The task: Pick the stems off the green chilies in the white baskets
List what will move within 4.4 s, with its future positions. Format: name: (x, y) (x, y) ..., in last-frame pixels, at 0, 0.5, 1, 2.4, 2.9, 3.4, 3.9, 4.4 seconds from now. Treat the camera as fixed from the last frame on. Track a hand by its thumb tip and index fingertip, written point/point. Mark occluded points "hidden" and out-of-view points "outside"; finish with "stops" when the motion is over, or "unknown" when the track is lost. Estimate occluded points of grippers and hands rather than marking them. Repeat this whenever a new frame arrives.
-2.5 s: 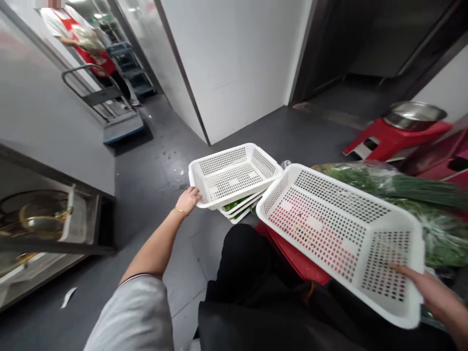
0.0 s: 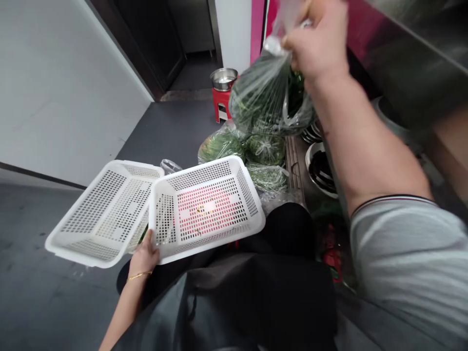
clear plastic chili bag: (269, 93) (187, 218) (194, 216) (195, 207) (201, 203) (200, 202) (200, 203) (204, 204)
bunch of green chilies: (268, 99) (203, 214) (203, 214) (202, 206) stops
left hand: (156, 248)/(151, 232) (157, 232)/(133, 204) (195, 209)/(190, 201) (188, 203)/(185, 207) (187, 201)/(183, 200) (183, 207)/(180, 206) (185, 205)/(184, 206) (187, 211)/(182, 215)
right hand: (291, 15)/(279, 34) (148, 154)/(160, 153) (182, 199)/(187, 200) (259, 163)/(257, 165) unknown

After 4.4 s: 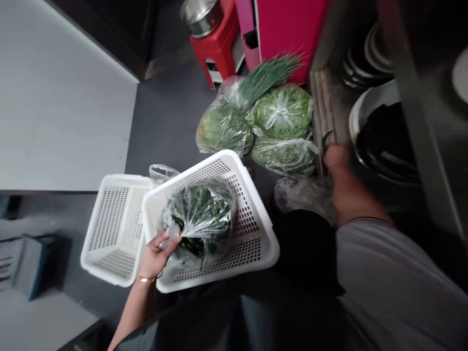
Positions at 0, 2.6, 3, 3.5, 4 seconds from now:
clear plastic chili bag: (201, 220) (185, 244) (184, 248) stops
red-handled scissors: hidden outside (229, 300) (230, 281) (217, 288)
left hand: (179, 241)/(176, 241) (173, 250)/(172, 246) stops

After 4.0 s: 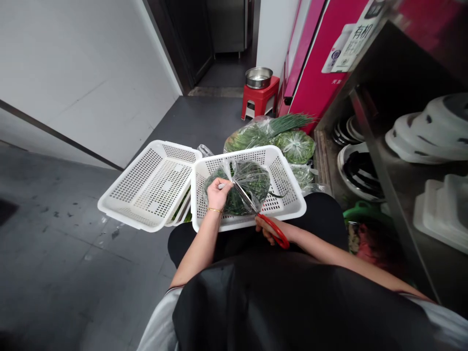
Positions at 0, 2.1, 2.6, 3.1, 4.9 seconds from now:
red-handled scissors: (261, 215) (260, 210) (274, 200) (247, 199) hidden
left hand: (232, 183)/(228, 185) (217, 189)/(217, 192) (203, 195)/(203, 198) (212, 202)/(213, 204) (211, 214)/(211, 219)
right hand: (251, 215)/(257, 230) (256, 209)/(260, 229) (269, 202)/(274, 216) (236, 201)/(247, 212) unknown

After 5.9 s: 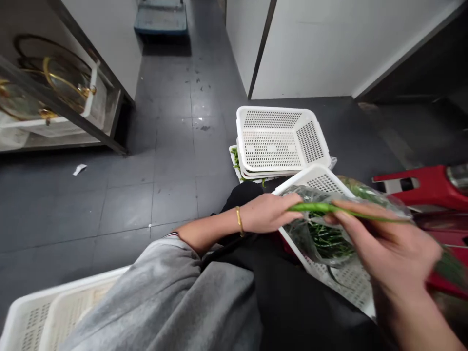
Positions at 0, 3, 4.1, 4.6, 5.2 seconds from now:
white perforated plastic basket: (329, 234) (329, 234) (332, 225) (323, 225) (323, 225)
clear plastic chili bag: (333, 229) (333, 229) (333, 229) (311, 212) (309, 215)
bunch of green chilies: (331, 235) (331, 235) (331, 235) (331, 235) (326, 223)

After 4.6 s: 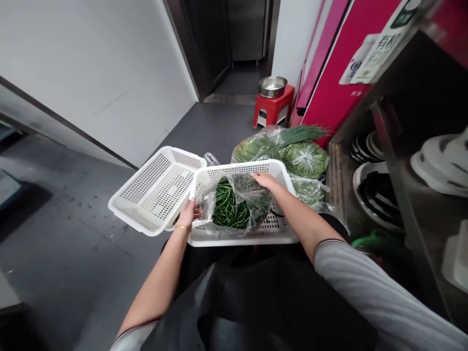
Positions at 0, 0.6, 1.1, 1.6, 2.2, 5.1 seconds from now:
clear plastic chili bag: (235, 204) (235, 207) (234, 201) (238, 202) (235, 172) (256, 159)
bunch of green chilies: (237, 206) (237, 210) (236, 195) (239, 208) (248, 205) (248, 205)
left hand: (196, 196)/(199, 200) (209, 188)/(206, 192) (206, 196)/(203, 198) (208, 192)/(202, 197) (166, 162)/(159, 179) (260, 194)/(253, 191)
right hand: (251, 173)/(254, 179) (257, 175)/(259, 180) (265, 181)/(269, 186) (259, 184)/(265, 174) (271, 124)/(265, 133) (258, 186)/(253, 185)

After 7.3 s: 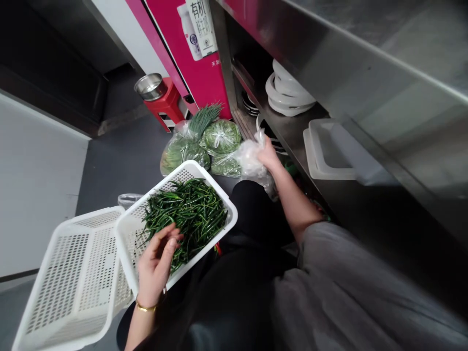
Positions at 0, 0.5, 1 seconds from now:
clear plastic chili bag: hidden (236, 151) (181, 137)
empty crumpled plastic bag: (260, 181) (245, 167) (221, 136)
left hand: (175, 242)/(173, 225) (179, 219)/(181, 211) (184, 134)/(190, 133)

